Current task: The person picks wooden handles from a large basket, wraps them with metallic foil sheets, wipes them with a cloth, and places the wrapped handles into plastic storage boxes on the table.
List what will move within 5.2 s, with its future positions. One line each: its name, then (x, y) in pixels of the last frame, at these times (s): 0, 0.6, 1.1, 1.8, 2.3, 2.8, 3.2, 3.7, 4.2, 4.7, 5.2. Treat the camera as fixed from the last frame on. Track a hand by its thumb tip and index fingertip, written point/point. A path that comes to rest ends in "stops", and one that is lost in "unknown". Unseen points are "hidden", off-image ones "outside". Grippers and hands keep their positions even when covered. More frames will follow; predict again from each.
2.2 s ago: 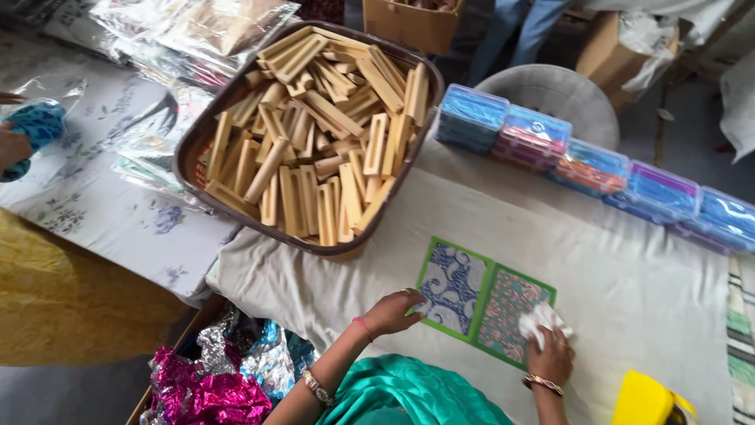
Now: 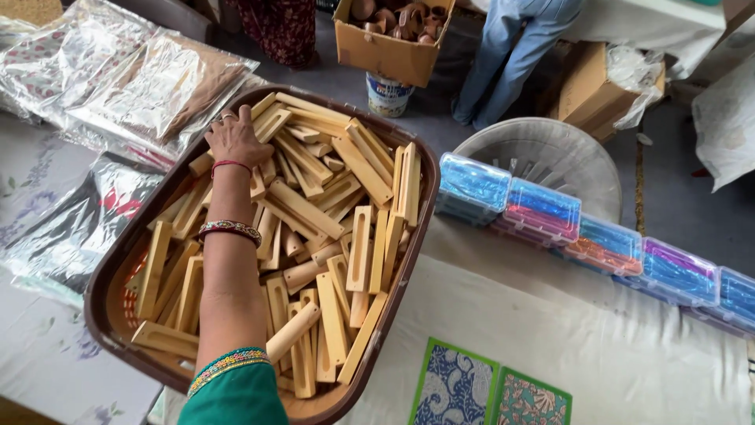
slotted wooden handle: hidden hidden hidden hidden hidden hidden hidden (288, 307) (302, 271) (341, 234) (502, 372)
rounded wooden handle: hidden hidden hidden hidden (328, 244) (255, 281) stops
left hand: (261, 153)/(245, 120) (305, 240)/(307, 200) (334, 239)/(333, 209) (346, 198)/(361, 162) (301, 258)/(309, 231) (280, 305)/(298, 274) (276, 302)/(291, 289) (277, 321)/(277, 302) (291, 279)/(304, 253) (319, 239)/(322, 237) (504, 396)/(495, 376)

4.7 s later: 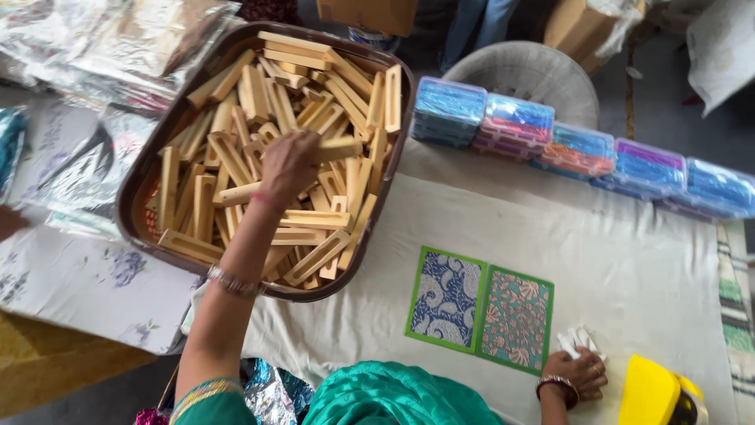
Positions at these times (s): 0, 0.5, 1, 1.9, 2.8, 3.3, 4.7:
white cloth: (579, 344) (576, 337) (576, 334) (435, 297) (467, 255) (457, 251) (456, 261)
slotted wooden handle: (330, 149) (490, 270) (458, 279) (453, 279) (442, 280) (437, 284) (436, 272)
slotted wooden handle: hidden (480, 292) (530, 289) stops
left hand: (311, 155)/(314, 153) (492, 288)/(485, 275) (453, 292)/(444, 279) (433, 317)/(429, 302) (433, 303)/(430, 293) (433, 307)/(429, 291) (425, 298)/(428, 299)
right hand: (568, 358)/(574, 354) (564, 349)/(576, 343) (563, 348)/(574, 342) (448, 318)/(437, 298) (476, 270)/(465, 254) (460, 269)/(448, 252) (455, 274)/(452, 258)

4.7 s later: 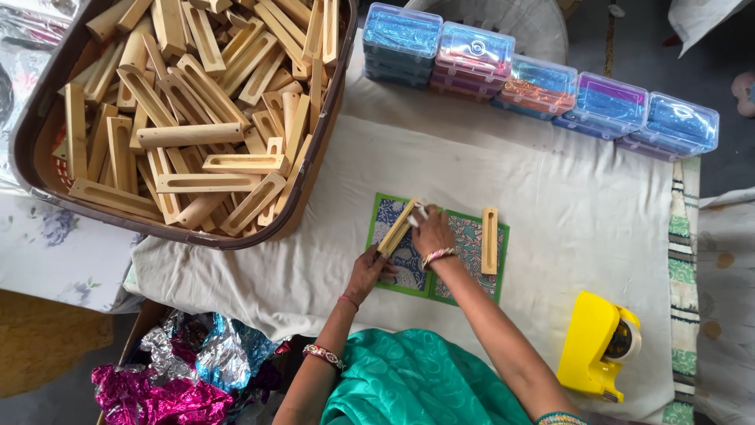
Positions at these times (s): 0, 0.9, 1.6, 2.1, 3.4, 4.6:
white cloth: (418, 216) (421, 210) (402, 242) (393, 249) stops
left hand: (386, 254)/(389, 255) (391, 258)/(386, 243) (392, 262)/(385, 240) (374, 251)/(384, 259) (371, 245)/(383, 266) (367, 243)/(379, 263)
right hand: (416, 229)/(414, 213) (421, 233)/(415, 210) (404, 263)/(396, 245) (400, 274)/(384, 254) (403, 271)/(384, 250) (396, 274)/(380, 250)

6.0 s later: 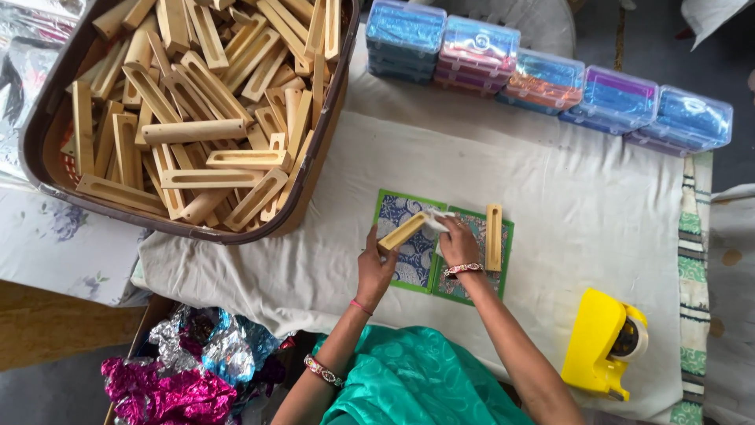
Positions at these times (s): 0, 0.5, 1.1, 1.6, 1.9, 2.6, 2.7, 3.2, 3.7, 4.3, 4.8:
white cloth: (436, 221) (405, 248) (421, 234) (430, 223) (434, 239) (420, 234) (412, 229) (417, 217) (405, 251) (408, 257) (419, 219)
slotted wooden handle: (402, 231) (412, 234) (400, 239) (408, 241) (419, 243) (395, 245) (391, 239) (393, 240) (407, 238) (405, 240) (402, 249)
left hand: (396, 246)/(378, 224) (397, 258)/(396, 235) (400, 248)/(387, 222) (404, 252)/(391, 226) (419, 251)/(407, 222) (388, 247)/(374, 222) (382, 243)/(375, 227) (380, 250)/(382, 248) (380, 250)/(391, 250) (380, 249)/(392, 250) (385, 246)/(398, 263)
right hand: (442, 232)/(435, 218) (413, 263)/(405, 248) (428, 248)/(419, 228) (433, 239)/(426, 222) (440, 253)/(437, 235) (420, 223)/(419, 217) (412, 234)/(414, 220) (419, 232)/(417, 215) (407, 266)/(399, 249) (412, 267)/(406, 251) (417, 232)/(421, 214)

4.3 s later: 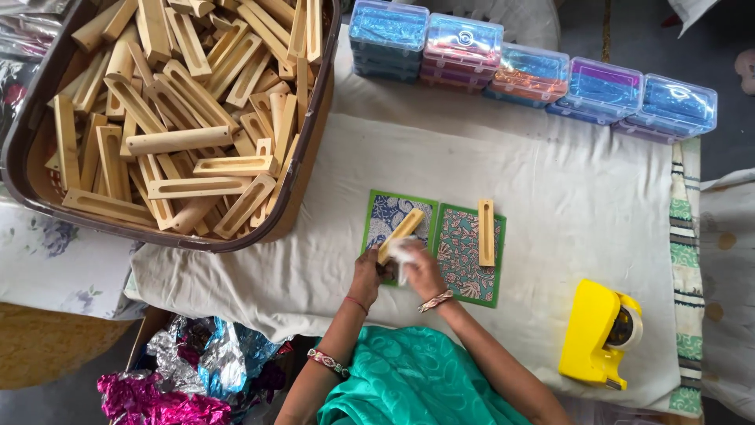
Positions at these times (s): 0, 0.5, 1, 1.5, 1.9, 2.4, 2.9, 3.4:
white cloth: (403, 251) (413, 213) (392, 248) (399, 240) (435, 210) (418, 243) (434, 213) (412, 234)
slotted wooden handle: (400, 235) (397, 244) (404, 231) (404, 234) (404, 239) (409, 243) (406, 231) (415, 229)
left hand: (375, 244)/(387, 245) (380, 241)/(394, 258) (371, 240)/(387, 251) (377, 241)/(388, 256) (379, 241)/(386, 264) (385, 247)/(393, 259) (396, 247)/(384, 221) (395, 249)/(387, 221)
right hand: (407, 261)/(401, 245) (412, 226)/(415, 208) (386, 273)/(381, 251) (398, 257)/(395, 235) (429, 217)/(432, 202) (420, 262)/(404, 245) (434, 228)/(432, 212) (417, 246)/(411, 232)

